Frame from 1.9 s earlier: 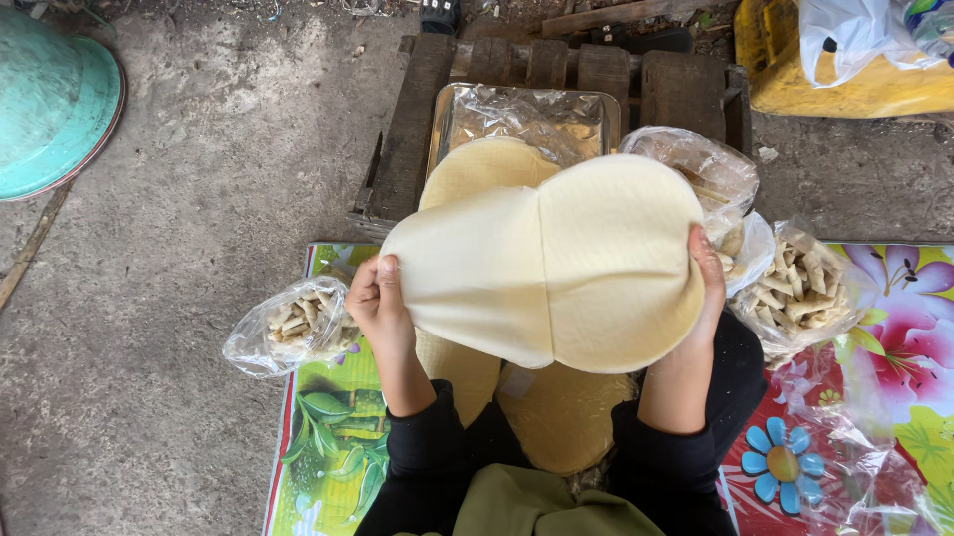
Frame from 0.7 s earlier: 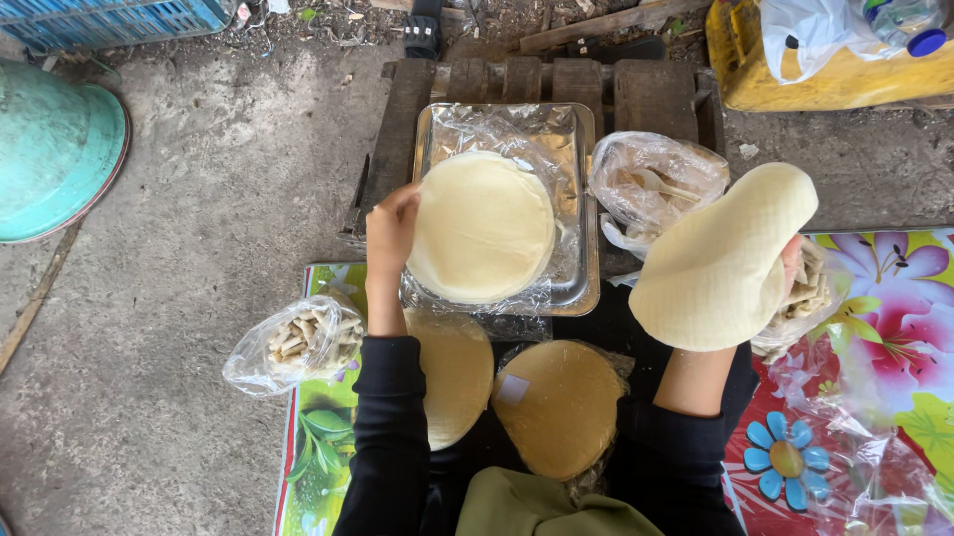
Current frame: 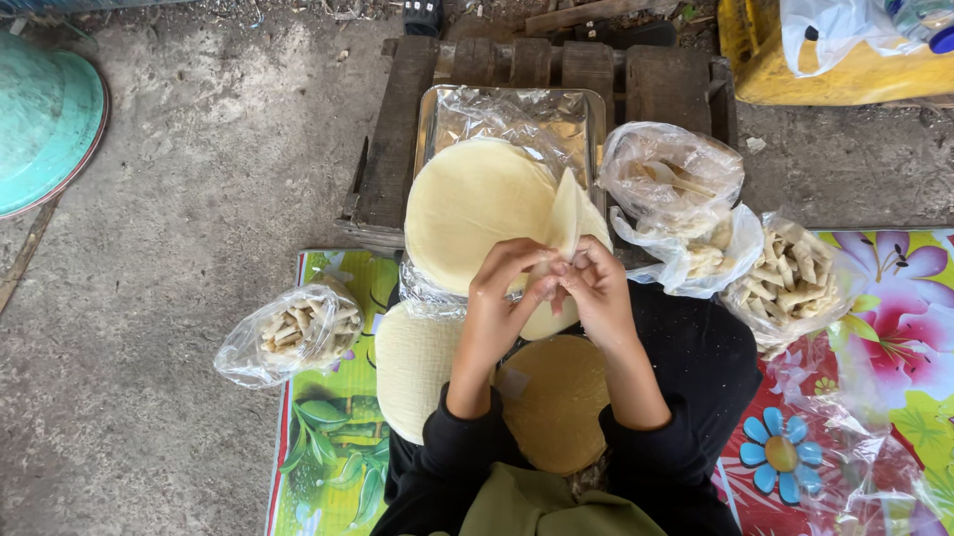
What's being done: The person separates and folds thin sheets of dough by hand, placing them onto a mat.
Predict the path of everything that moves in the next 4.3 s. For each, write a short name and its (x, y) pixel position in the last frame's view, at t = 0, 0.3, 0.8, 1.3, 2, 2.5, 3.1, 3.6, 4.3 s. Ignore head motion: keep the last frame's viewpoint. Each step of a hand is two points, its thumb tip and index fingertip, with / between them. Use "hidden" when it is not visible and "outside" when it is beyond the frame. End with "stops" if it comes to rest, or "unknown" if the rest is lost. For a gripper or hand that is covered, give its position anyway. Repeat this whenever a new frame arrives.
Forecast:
round layered dough sheets: (571, 238) (568, 242) (569, 246) (562, 259) (537, 280) (477, 279) (437, 294) (386, 327) (327, 326)
thin round dough sheet: hidden hidden hidden hidden hidden (572, 259) (564, 270) (555, 277) (474, 87)
left hand: (550, 280)/(546, 252) (531, 276)/(525, 256) (518, 274)/(513, 267) (480, 262)/(480, 254) (483, 267)/(489, 280) (409, 276)/(421, 286) (364, 289)/(375, 302) (279, 322)/(296, 311) (282, 333)/(274, 311)
right hand: (560, 265)/(554, 258) (543, 268)/(537, 264) (525, 284)/(530, 277) (549, 265)/(551, 266) (579, 248)/(580, 250) (631, 232)/(632, 241) (649, 226)/(645, 240) (658, 224)/(654, 236) (571, 48)/(564, 41)

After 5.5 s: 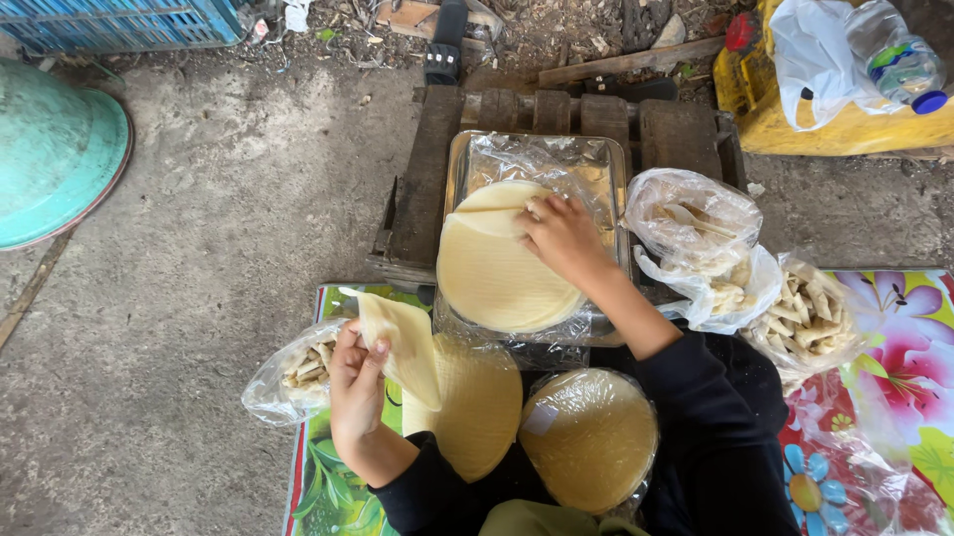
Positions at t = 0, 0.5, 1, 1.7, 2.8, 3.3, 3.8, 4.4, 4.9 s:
round layered dough sheets: (398, 342) (420, 340) (473, 311) (473, 310) (504, 327) (494, 317) (508, 317) (504, 315) (513, 317)
thin round dough sheet: (507, 256) (524, 224) stops
left hand: (383, 342)/(380, 321) (418, 343)/(413, 316) (508, 315)/(497, 300) (520, 321)/(513, 303) (497, 310)/(495, 297) (514, 316)/(512, 294) (485, 309)/(491, 300) (531, 303)/(527, 302) (479, 300)/(491, 307)
right hand: (522, 239)/(518, 218) (507, 231)/(504, 211) (522, 315)/(517, 305) (524, 307)/(520, 314) (547, 291)/(542, 288) (533, 297)/(526, 288) (562, 281)/(570, 281) (537, 296)/(543, 283) (564, 285)/(568, 272)

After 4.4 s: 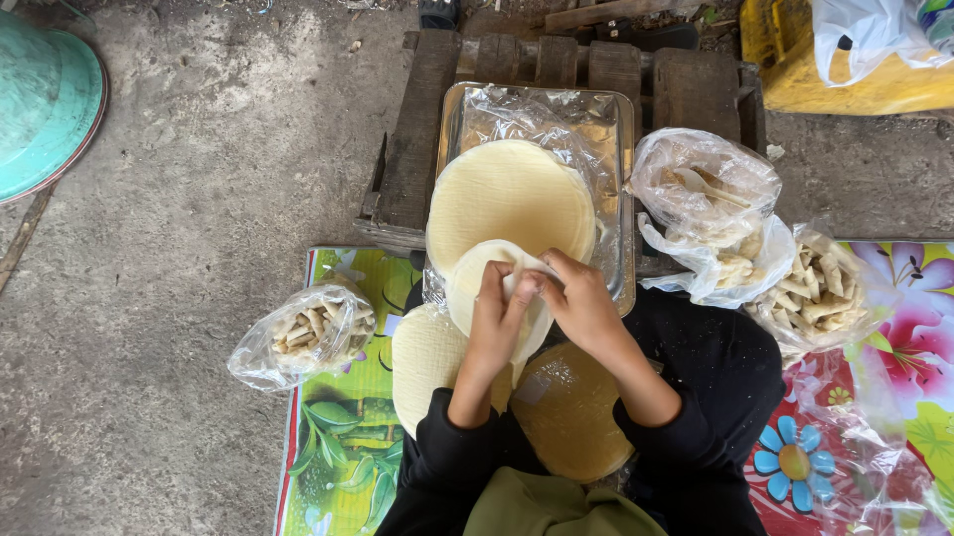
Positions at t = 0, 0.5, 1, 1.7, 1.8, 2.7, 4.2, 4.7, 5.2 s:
round layered dough sheets: (495, 290) (505, 292) (508, 304) (442, 269) (425, 280) (355, 330) (479, 371) (505, 284) (514, 227)
thin round dough sheet: hidden hidden hidden (579, 237) (578, 222) (494, 227) (485, 221) (485, 221) hidden
left hand: (523, 278)/(520, 276) (468, 275)/(481, 281) (531, 290)/(519, 288) (363, 278)/(390, 257) (332, 288)/(363, 261) (294, 316)/(321, 291) (472, 357)/(487, 340) (446, 270)/(444, 258) (424, 266)/(414, 245)
right hand: (530, 271)/(537, 256) (560, 258)/(565, 243) (535, 268)/(537, 264) (659, 197)/(641, 214) (673, 185)/(656, 197) (473, 252)/(472, 239) (531, 334)/(513, 303) (550, 246)/(549, 232) (542, 154)/(543, 147)

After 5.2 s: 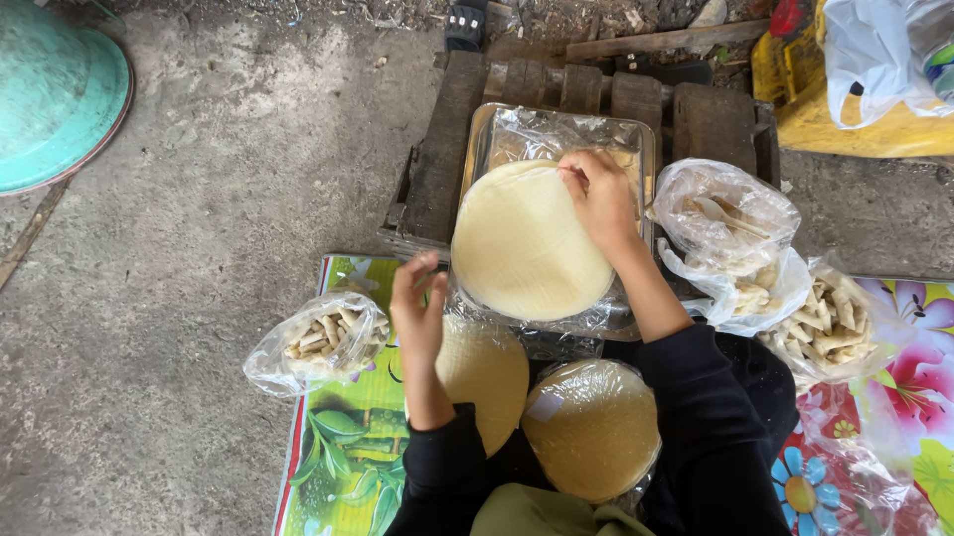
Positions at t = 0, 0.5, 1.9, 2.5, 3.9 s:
stack of round dough sheets: (477, 380) (477, 380) (493, 382) (464, 319) (451, 316)
left hand: (440, 275)/(432, 254) (403, 354)/(400, 341) (471, 349)/(458, 340) (488, 368)/(468, 345) (469, 346)/(455, 336)
right hand: (562, 172)/(563, 165) (568, 253)/(565, 238) (482, 345)/(470, 344) (491, 359)/(490, 353) (477, 334)/(470, 330)

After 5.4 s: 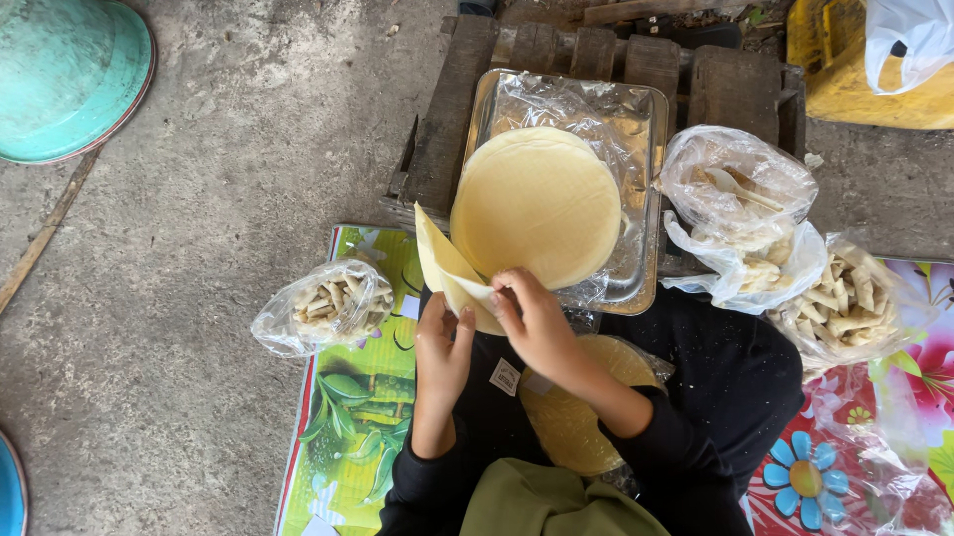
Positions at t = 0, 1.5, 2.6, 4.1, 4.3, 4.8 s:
stack of round dough sheets: (455, 278) (439, 293) (477, 362) stops
thin bunch of round dough sheets: hidden (652, 207) (582, 249) (537, 256) (531, 253) (522, 266)
left hand: (470, 308)/(468, 300) (360, 306)/(378, 302) (391, 357)/(384, 352) (562, 277)/(558, 261) (566, 286)/(560, 268) (556, 294)/(547, 271)
right hand: (493, 296)/(496, 285) (730, 193)/(721, 196) (531, 275)/(533, 264) (582, 272)/(574, 267) (583, 277)/(574, 272) (570, 278)/(560, 273)

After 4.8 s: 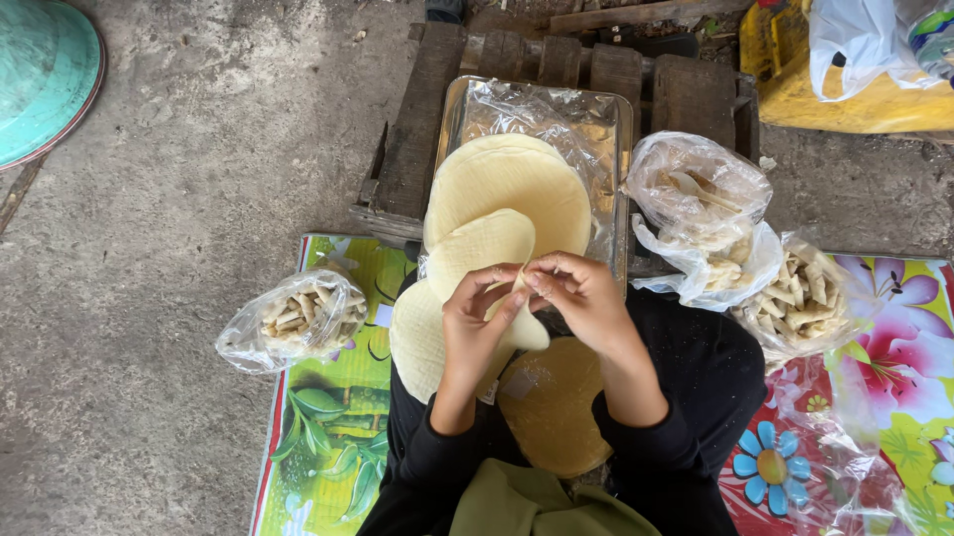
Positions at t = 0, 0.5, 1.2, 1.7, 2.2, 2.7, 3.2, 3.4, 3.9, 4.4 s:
thin bunch of round dough sheets: (486, 268) (466, 291) (467, 266) (483, 256) (480, 277) (510, 287) (500, 316) (505, 294) (494, 296) (525, 288)
left hand: (520, 295)/(510, 272) (476, 309)/(469, 294) (479, 277)/(471, 273) (469, 288)/(457, 282) (465, 278)/(470, 274) (477, 302)/(481, 306) (479, 299)/(476, 287) (442, 290)/(456, 292) (465, 291)/(467, 264) (501, 294)/(482, 302)
right hand: (533, 278)/(523, 273) (484, 300)/(479, 293) (509, 264)/(508, 265) (536, 242)/(535, 247) (521, 274)/(525, 269) (547, 247)/(552, 246) (496, 315)/(507, 309) (562, 240)/(569, 238) (506, 275)/(513, 259) (567, 232)/(570, 228)

